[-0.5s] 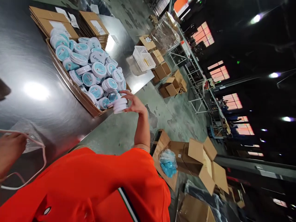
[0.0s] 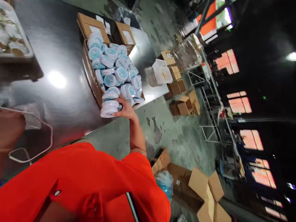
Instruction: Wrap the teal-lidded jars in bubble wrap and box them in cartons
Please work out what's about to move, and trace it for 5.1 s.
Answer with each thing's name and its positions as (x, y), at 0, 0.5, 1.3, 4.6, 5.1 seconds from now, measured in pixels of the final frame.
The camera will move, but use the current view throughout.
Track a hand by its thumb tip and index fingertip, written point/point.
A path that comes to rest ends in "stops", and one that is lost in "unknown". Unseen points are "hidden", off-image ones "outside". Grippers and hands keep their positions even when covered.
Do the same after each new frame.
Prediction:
stack of white teal-lidded jars: (110, 109) (61, 118) (80, 114) (69, 120) (67, 119)
clear bubble wrap pouch: hidden (16, 119) (63, 111) (45, 120) (44, 122)
right hand: (100, 106)/(104, 96) (65, 127)/(62, 118) (77, 121)/(84, 108) (67, 129)/(74, 116) (64, 127)/(67, 111)

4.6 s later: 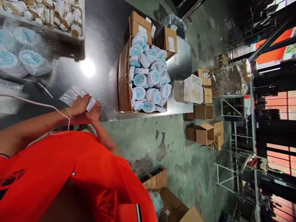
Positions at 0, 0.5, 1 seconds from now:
left hand: (95, 108)/(91, 96) (89, 107)/(92, 96) (87, 107)/(89, 96)
right hand: (86, 110)/(95, 101) (84, 107)/(91, 95) (83, 108)/(83, 97)

